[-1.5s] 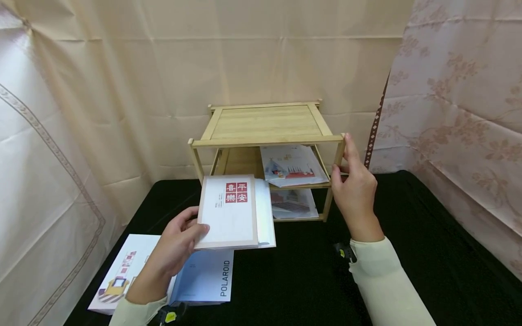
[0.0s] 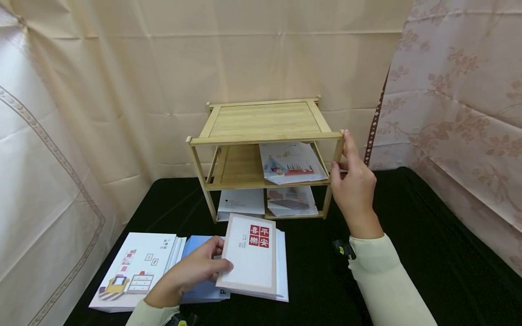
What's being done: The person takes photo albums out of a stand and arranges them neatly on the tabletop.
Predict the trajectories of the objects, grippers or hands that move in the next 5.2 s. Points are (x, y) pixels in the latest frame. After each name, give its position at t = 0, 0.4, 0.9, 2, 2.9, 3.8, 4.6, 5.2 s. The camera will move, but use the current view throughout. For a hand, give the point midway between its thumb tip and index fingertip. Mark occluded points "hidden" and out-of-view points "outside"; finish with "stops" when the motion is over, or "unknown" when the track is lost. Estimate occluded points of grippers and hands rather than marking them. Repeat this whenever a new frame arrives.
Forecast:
photo album with red Chinese characters: (251, 254) (254, 261) (260, 265) stops
left hand: (233, 256) (235, 265) (241, 275) (244, 262) (216, 207) (195, 163) stops
right hand: (340, 147) (341, 146) (340, 146) (340, 147) (340, 147) (340, 148) (335, 155) (310, 165)

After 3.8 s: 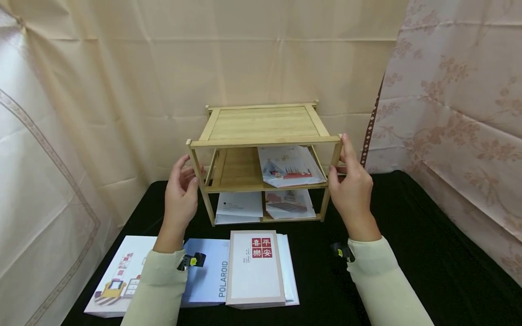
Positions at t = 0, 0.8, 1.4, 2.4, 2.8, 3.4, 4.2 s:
right hand: (338, 151) (333, 158) (309, 168) (303, 178) (302, 182) (302, 182) (308, 184)

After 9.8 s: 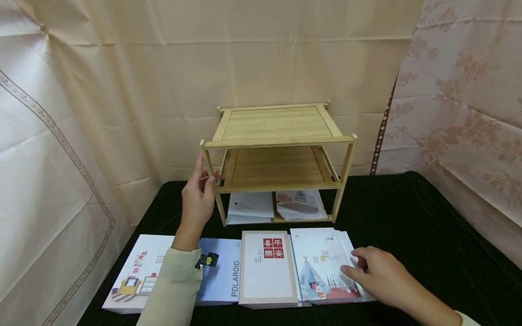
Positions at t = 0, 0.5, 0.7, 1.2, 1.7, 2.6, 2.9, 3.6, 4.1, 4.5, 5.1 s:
right hand: (345, 264) (320, 256) (309, 250) (296, 234) (283, 224) (271, 219) (270, 218) (270, 213) (270, 216) (271, 216) (267, 215)

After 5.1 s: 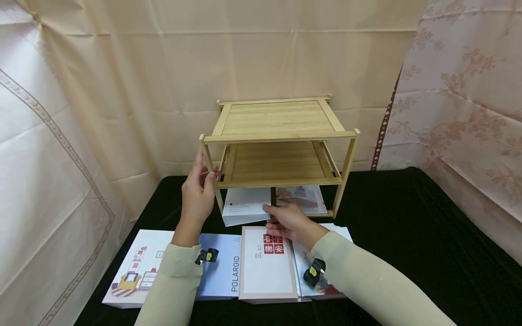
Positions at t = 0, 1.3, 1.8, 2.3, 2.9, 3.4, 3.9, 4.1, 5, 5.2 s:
white photo album with black lettering: (247, 204) (255, 211) (259, 216) (269, 222) (283, 236) (302, 243) (325, 245) (332, 245) (370, 248) (376, 249)
right hand: (266, 211) (274, 219) (279, 229) (291, 235) (311, 250) (331, 259) (357, 266) (364, 267) (400, 273) (407, 273)

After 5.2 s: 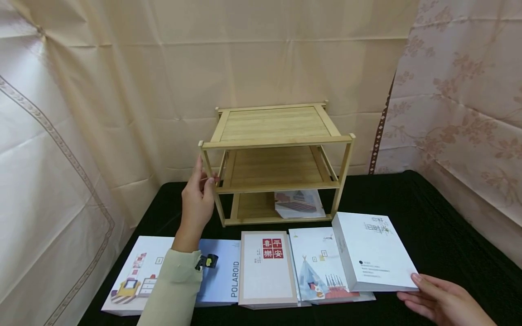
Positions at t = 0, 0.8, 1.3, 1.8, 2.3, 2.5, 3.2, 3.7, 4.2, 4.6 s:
white photo album with black lettering: (374, 251) (386, 255) (388, 257) (386, 256) (386, 257) (386, 257) (381, 262) stops
right hand: (406, 275) (421, 281) (427, 285) (427, 286) (428, 288) (428, 288) (419, 269) (365, 240) (337, 227) (320, 220)

